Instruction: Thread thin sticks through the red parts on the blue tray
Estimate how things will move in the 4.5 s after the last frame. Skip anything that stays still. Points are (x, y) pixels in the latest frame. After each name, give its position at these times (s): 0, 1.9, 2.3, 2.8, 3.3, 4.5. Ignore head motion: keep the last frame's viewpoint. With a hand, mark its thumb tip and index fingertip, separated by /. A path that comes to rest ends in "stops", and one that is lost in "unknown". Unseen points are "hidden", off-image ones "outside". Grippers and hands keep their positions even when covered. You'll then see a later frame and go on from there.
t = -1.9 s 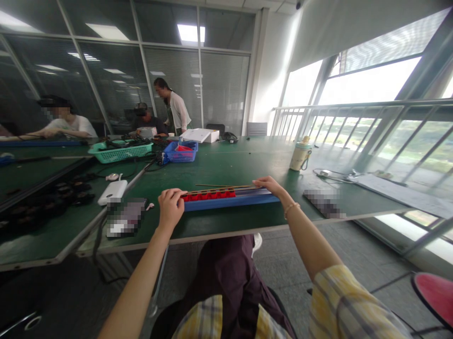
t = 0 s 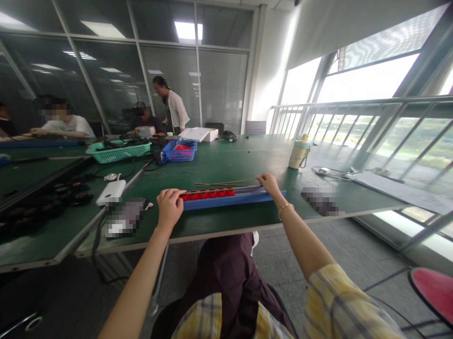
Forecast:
bunch of thin wooden sticks: (221, 186) (221, 189) (221, 189) (221, 188) (222, 188) (230, 182)
right hand: (256, 176)/(259, 183) (255, 184)/(252, 187) (258, 185)/(252, 187) (259, 185)/(252, 186) (257, 178)/(254, 179) (263, 172)/(262, 180)

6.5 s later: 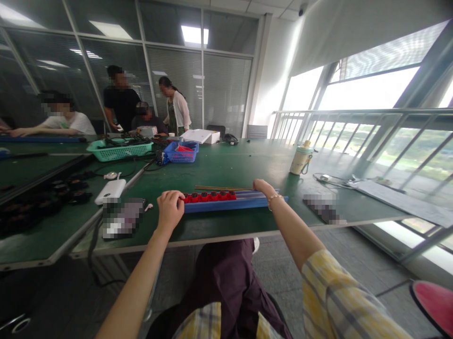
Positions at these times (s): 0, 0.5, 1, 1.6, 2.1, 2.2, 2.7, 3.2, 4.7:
bunch of thin wooden sticks: (229, 188) hidden hidden (229, 188) (230, 187) (230, 187) (229, 186) hidden (229, 176)

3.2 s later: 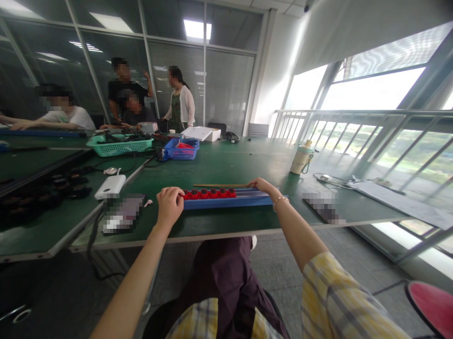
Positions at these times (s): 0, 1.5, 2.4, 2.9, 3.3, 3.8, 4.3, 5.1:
bunch of thin wooden sticks: hidden (230, 173) (222, 185) (220, 188) (221, 188) (224, 182) (223, 184) (221, 188)

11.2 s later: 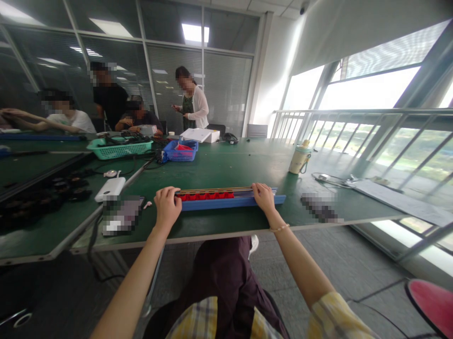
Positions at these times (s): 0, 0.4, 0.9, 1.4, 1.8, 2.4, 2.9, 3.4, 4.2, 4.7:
right hand: (253, 185)/(253, 193) (254, 184)/(252, 190) (259, 182)/(256, 188) (257, 182)/(255, 187) (257, 183)/(256, 188) (259, 182)/(257, 189) (254, 185)/(254, 189) (256, 185)/(253, 186) (267, 182)/(261, 184) (266, 183)/(262, 184)

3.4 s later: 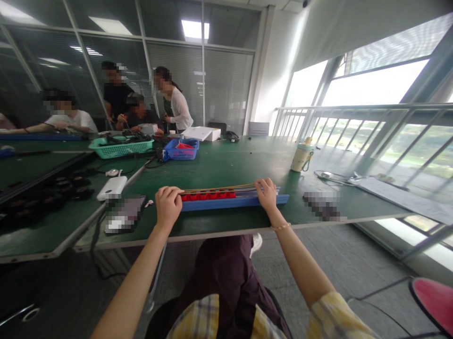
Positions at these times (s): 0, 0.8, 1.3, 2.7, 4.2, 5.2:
right hand: (257, 183)/(255, 185) (269, 180)/(263, 182) (267, 181)/(263, 182) (260, 188)/(252, 188) (256, 178)/(257, 184) (256, 183)/(254, 183)

